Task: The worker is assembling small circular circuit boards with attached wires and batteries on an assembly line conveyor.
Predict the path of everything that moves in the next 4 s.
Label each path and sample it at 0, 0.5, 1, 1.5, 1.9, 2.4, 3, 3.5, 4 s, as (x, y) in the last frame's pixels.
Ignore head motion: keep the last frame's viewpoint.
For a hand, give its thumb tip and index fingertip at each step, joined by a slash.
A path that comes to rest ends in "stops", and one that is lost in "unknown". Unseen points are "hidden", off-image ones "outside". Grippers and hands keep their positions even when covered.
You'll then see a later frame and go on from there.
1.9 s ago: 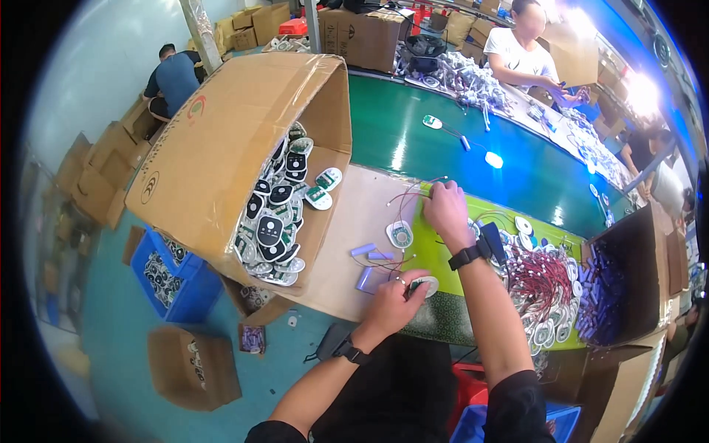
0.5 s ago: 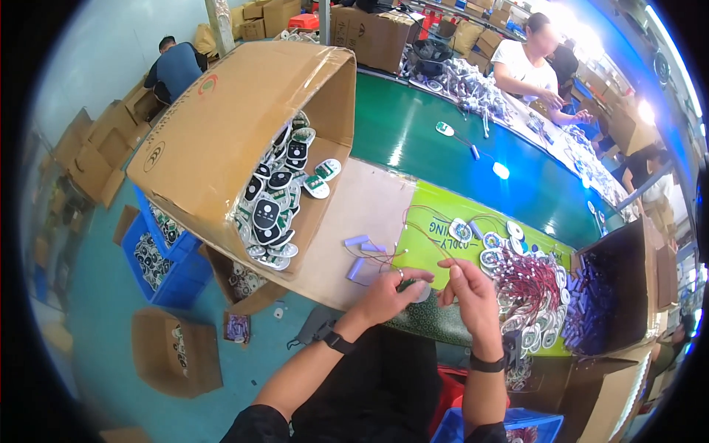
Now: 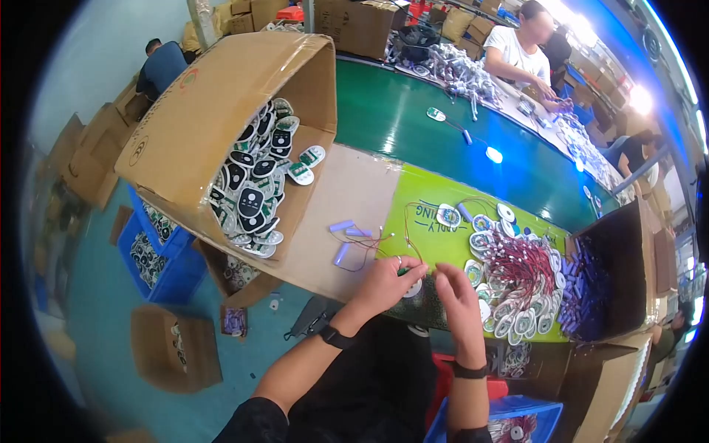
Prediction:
oval green and white circuit board: (410, 284) (393, 268) (360, 225) (410, 285) (417, 286) (413, 277) (411, 278) (407, 280) (413, 293)
left hand: (424, 267)/(422, 268) (411, 251)/(405, 252) (376, 215)/(362, 206) (422, 268)/(419, 266) (415, 275)/(420, 269) (405, 276)/(408, 262) (404, 280)/(407, 266) (403, 281)/(406, 268) (410, 287)/(412, 277)
right hand: (437, 277)/(435, 268) (425, 247)/(421, 250) (450, 239)/(441, 244) (430, 280)/(432, 277) (433, 284)/(434, 284) (429, 284)/(430, 280) (424, 283)/(424, 277) (419, 284)/(420, 278) (387, 235)/(393, 228)

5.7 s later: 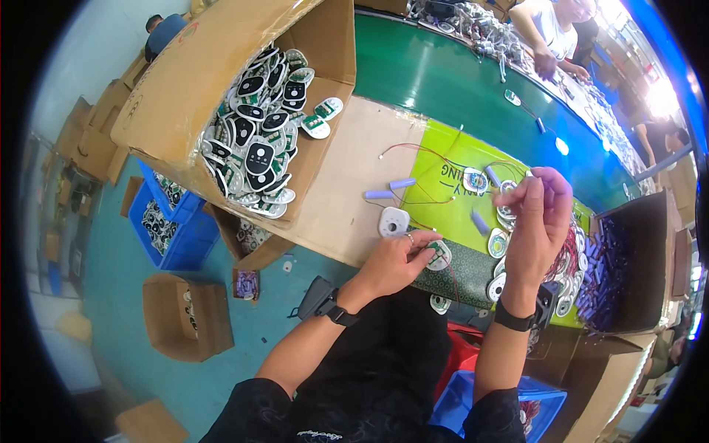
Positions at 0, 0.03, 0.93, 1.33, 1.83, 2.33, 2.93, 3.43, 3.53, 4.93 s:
oval green and white circuit board: (436, 255) (437, 255) (436, 266) (426, 261) (426, 261) (431, 257) (455, 283) (470, 279) (470, 279) (449, 251)
white LED module with red wire: (440, 302) (440, 303) (446, 305) (456, 302) (468, 309) (468, 306) hidden hidden hidden hidden
purple battery with wire lead: (480, 221) (486, 239) (554, 324) (571, 351) hidden hidden (455, 311) hidden hidden hidden
white LED module with red wire: (393, 223) (393, 223) (403, 210) (570, 338) (567, 344) hidden hidden hidden hidden hidden
left hand: (431, 253)/(436, 239) (431, 253)/(436, 239) (432, 266)/(437, 252) (417, 261)/(427, 246) (418, 259)/(426, 246) (423, 252)/(431, 235) (450, 295)/(455, 288) (462, 295)/(466, 285) (463, 295)/(468, 285) (441, 253)/(446, 236)
right hand: (533, 182)/(529, 165) (534, 189)/(529, 170) (413, 215)/(413, 206) (575, 350)/(587, 338) (579, 359)/(586, 359) (531, 350)/(537, 325) (454, 308)/(472, 268) (467, 304)/(470, 298) (469, 303)/(470, 297) (452, 266)/(453, 259)

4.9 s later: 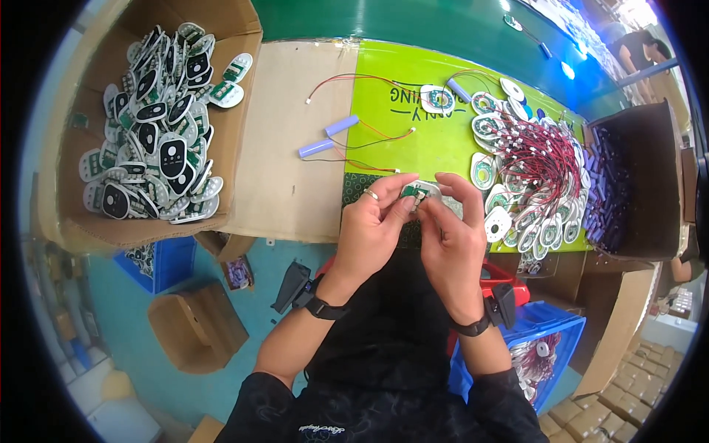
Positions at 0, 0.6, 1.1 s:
oval green and white circuit board: (420, 195) (476, 217) outside
left hand: (411, 199)/(413, 176) (464, 220)/(473, 185) outside
right hand: (428, 213)/(427, 205) (499, 225)/(470, 202) (420, 205)/(420, 186)

